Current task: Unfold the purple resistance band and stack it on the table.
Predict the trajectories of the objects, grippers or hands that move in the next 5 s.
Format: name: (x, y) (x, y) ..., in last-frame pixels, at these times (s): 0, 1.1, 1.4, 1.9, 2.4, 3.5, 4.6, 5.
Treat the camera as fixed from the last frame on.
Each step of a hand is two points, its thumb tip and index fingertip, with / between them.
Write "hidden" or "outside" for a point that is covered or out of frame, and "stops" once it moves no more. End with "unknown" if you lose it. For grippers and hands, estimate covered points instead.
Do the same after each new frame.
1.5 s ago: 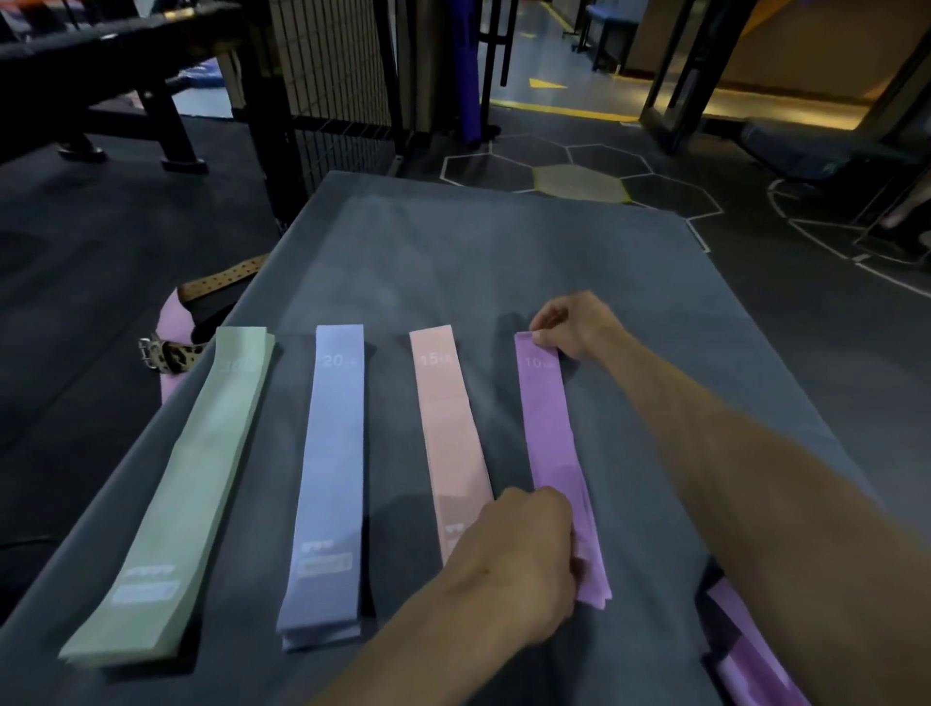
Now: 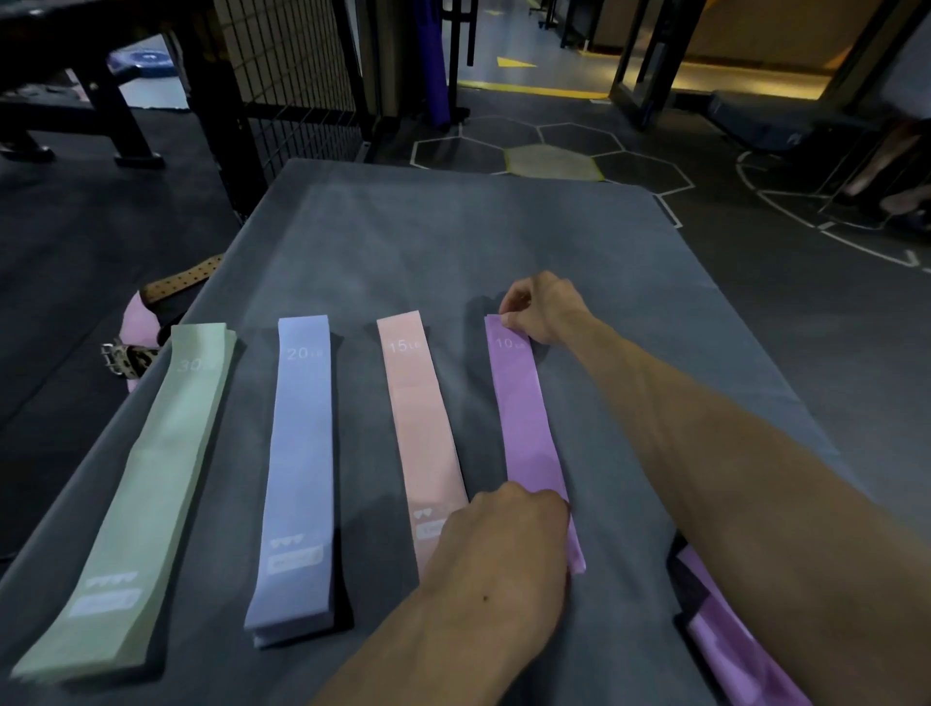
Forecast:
purple resistance band: (735, 640) (735, 640) (735, 640) (735, 640) (735, 640) (829, 621) (756, 593) (810, 628)
left hand: (550, 531)/(560, 519) (533, 635)/(539, 599) (552, 615)/(551, 592) (587, 534)/(565, 534) (573, 536)/(557, 538) (683, 499)/(684, 460) (711, 506)/(722, 443) (773, 501)/(712, 378)
right hand: (509, 316)/(502, 316) (509, 319)/(508, 319) (503, 322)/(509, 319) (501, 323)/(500, 324) (528, 310)/(525, 307) (822, 488)/(807, 488) (823, 450)/(812, 448) (872, 394)/(870, 383)

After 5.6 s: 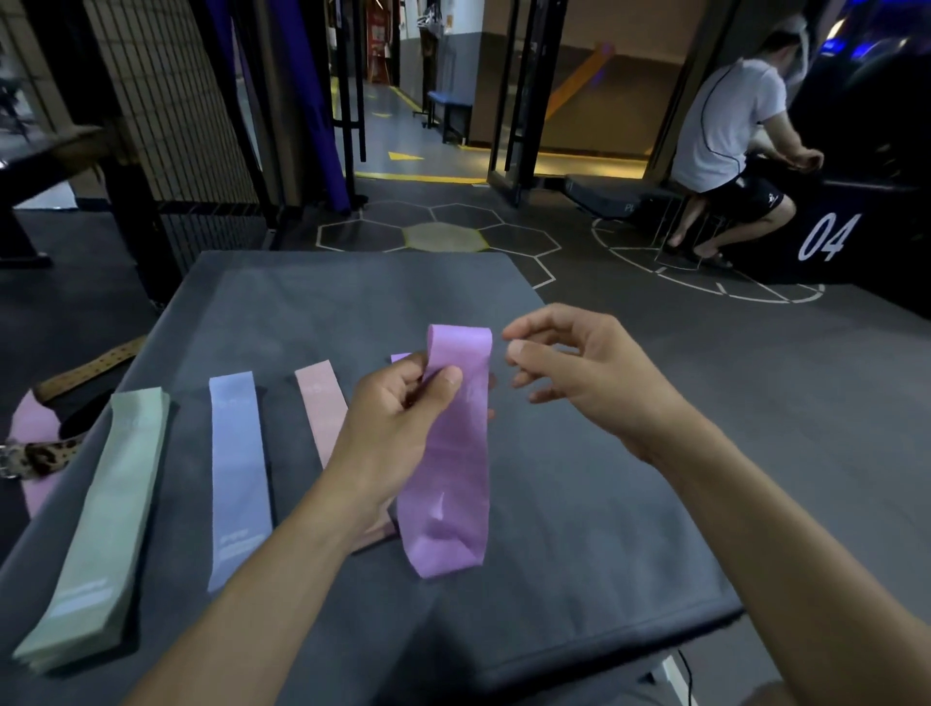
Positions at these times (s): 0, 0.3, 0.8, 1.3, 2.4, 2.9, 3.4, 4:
purple resistance band: (452, 451) (459, 464) (479, 458) (481, 460) (522, 418) (505, 424) (464, 459) (462, 483)
left hand: (456, 367)/(469, 374) (469, 382)/(485, 380) (459, 364)/(508, 389) (490, 427)/(503, 414) (466, 509)/(461, 519) (470, 395)/(469, 401) (429, 357)/(441, 360) (471, 386)/(456, 373)
right hand: (514, 351)/(508, 342) (494, 359)/(487, 345) (517, 323)/(513, 350) (521, 312)/(519, 367) (609, 312)/(590, 310) (532, 321)/(520, 330) (525, 451)/(535, 456) (471, 411)/(460, 386)

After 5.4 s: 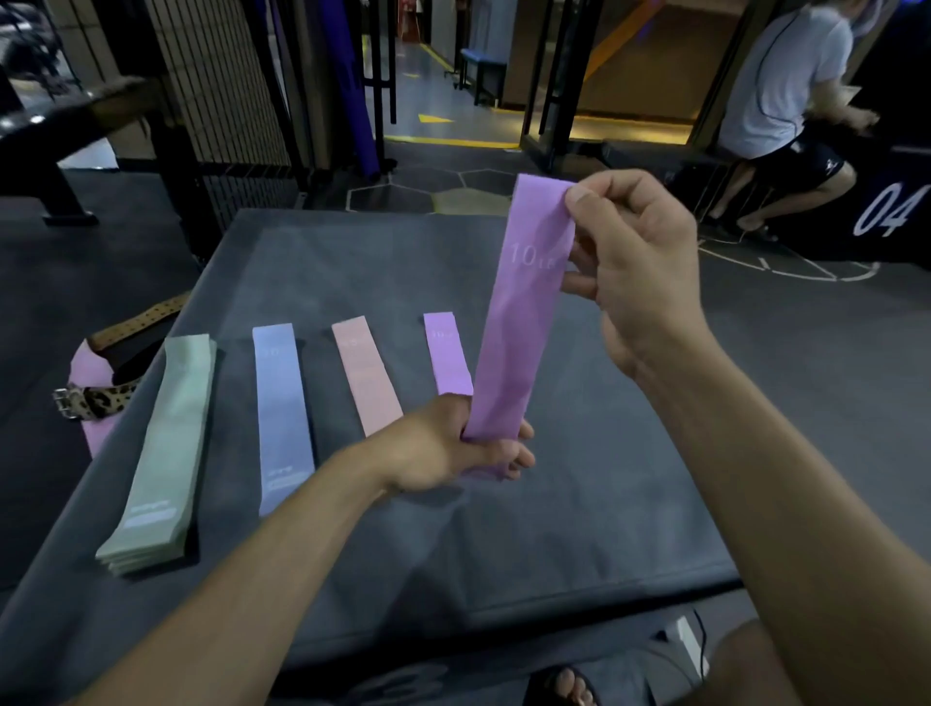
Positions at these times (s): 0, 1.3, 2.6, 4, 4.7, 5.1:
purple resistance band: (519, 320) (494, 335) (451, 377) stops
left hand: (519, 448)/(521, 435) (466, 420)/(466, 408) (487, 441)/(480, 437) (480, 464)/(467, 448) (437, 398)/(439, 396) (437, 403)/(443, 391)
right hand: (570, 199)/(575, 203) (536, 274)/(535, 272) (448, 309)/(438, 313) (439, 315)/(444, 309) (478, 383)/(482, 389) (474, 384)/(473, 378)

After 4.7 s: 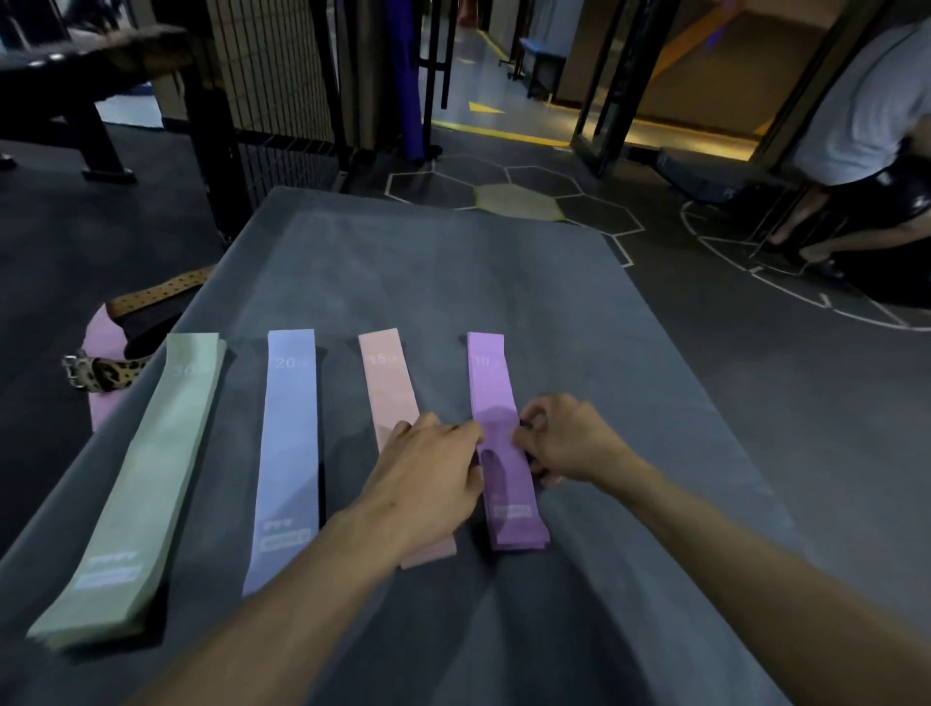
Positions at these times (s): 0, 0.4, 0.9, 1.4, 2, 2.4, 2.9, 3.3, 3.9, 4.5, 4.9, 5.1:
purple resistance band: (500, 440) (498, 439) (497, 446) (488, 448) (488, 448) (490, 453) (495, 452) (497, 457) (495, 451) (503, 436) (525, 444) (572, 404)
stack of pink resistance bands: (396, 415) (396, 415) (396, 415) (396, 415) (387, 454) (386, 455) (378, 461) (373, 476) (390, 486) stops
left hand: (478, 455)/(480, 450) (477, 460)/(484, 444) (515, 523)/(502, 510) (467, 484)/(478, 471) (425, 568)/(414, 530) (438, 553)/(425, 523) (393, 532)/(388, 523) (426, 559)/(403, 526) (489, 540)/(492, 482) (504, 491)/(487, 483) (549, 453)/(531, 421) (557, 459)/(537, 376)
right hand: (525, 433)/(528, 439) (521, 433)/(518, 424) (532, 541)/(556, 530) (532, 540)/(542, 517) (438, 562)/(460, 507) (511, 564)/(504, 526) (525, 544)/(517, 531) (519, 544)/(518, 529) (521, 522)/(534, 526) (520, 527)/(517, 478) (574, 444)/(568, 441) (637, 331)/(615, 326)

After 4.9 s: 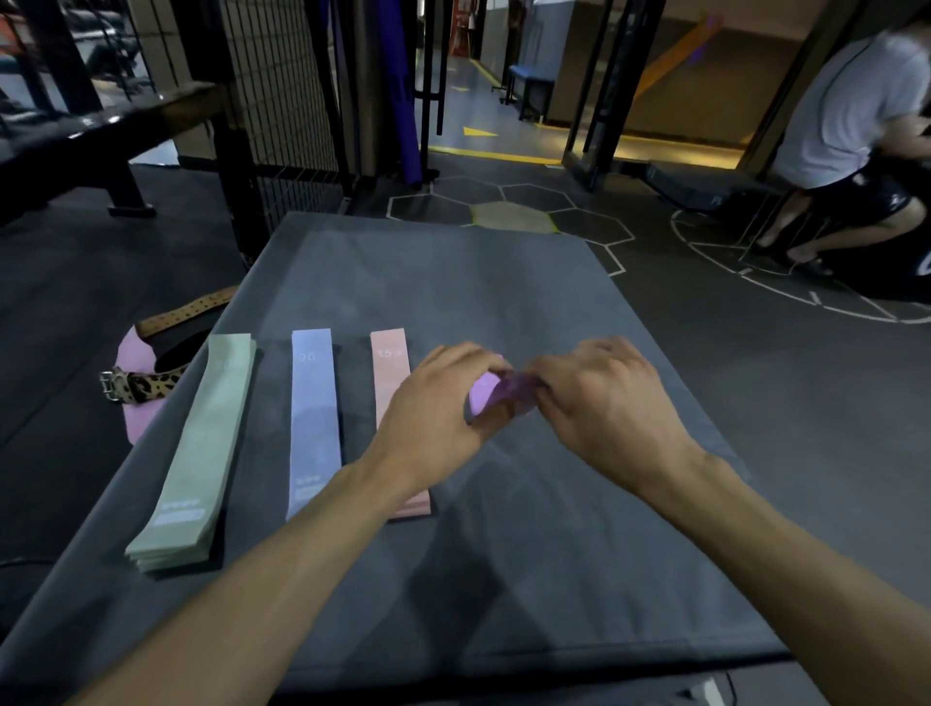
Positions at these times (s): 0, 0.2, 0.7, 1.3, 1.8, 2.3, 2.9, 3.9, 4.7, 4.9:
purple resistance band: (502, 390) (534, 353) (563, 398) (560, 426) (539, 469) (531, 465) (532, 431) (539, 450) (542, 442) (532, 426)
left hand: (524, 401)/(510, 379) (530, 406)/(514, 344) (536, 496)/(535, 518) (521, 487)/(506, 487) (510, 446)/(512, 410) (497, 427)/(521, 421) (502, 399)/(531, 413) (567, 495)/(514, 439) (554, 487)/(527, 439) (557, 471)/(525, 428)
right hand: (543, 392)/(539, 392) (572, 291)/(558, 289) (627, 253)/(618, 258) (624, 353)/(620, 362) (543, 469)/(547, 470) (510, 478)/(534, 458) (527, 435)/(534, 428) (546, 410)/(549, 425) (548, 409)/(543, 412) (536, 395)/(533, 393)

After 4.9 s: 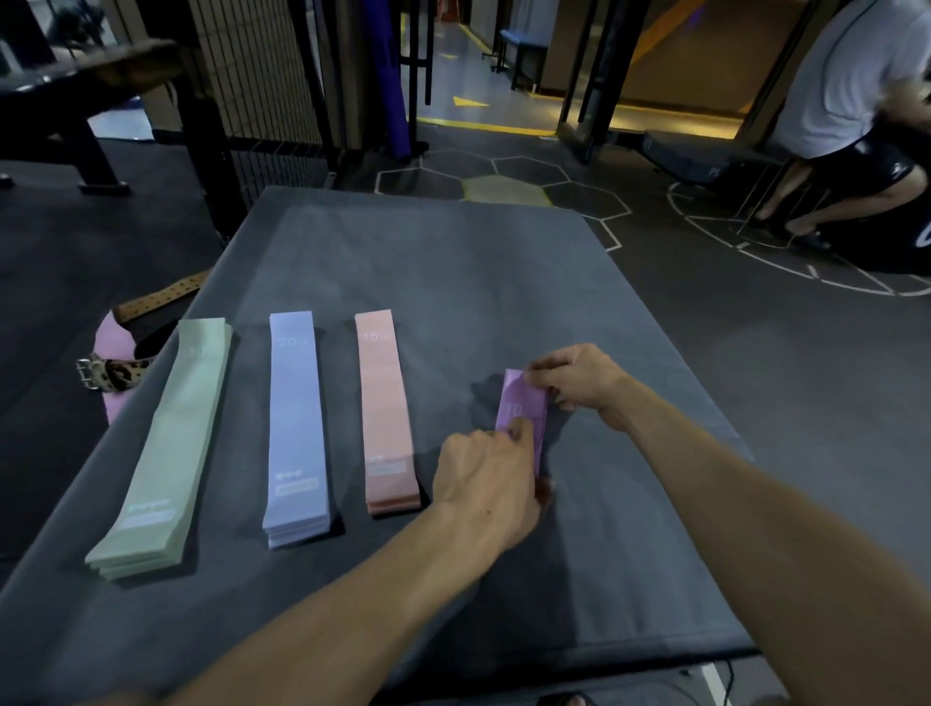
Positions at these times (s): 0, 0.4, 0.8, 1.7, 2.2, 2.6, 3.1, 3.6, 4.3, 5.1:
purple resistance band: (524, 412) (505, 391) (504, 388) (494, 397) stops
stack of pink resistance bands: (386, 410) (386, 410) (386, 410) (386, 410) (386, 410) (386, 410) (365, 365) (348, 242) (382, 417) (416, 438)
left hand: (551, 460)/(517, 415) (528, 455)/(516, 406) (517, 458)/(514, 412) (490, 458)/(487, 440) (486, 439)/(483, 433) (398, 401)/(406, 393) (377, 402)/(388, 393) (314, 361)/(316, 360) (372, 497)/(411, 431) (434, 496)/(412, 499)
right hand: (528, 378)/(525, 377) (500, 351)/(494, 353) (506, 347)/(501, 351) (529, 370)/(537, 366) (537, 372)/(525, 363) (382, 309)/(378, 304) (366, 314)/(371, 305) (374, 148)/(377, 131) (422, 478)/(422, 472) (401, 401)/(417, 382)

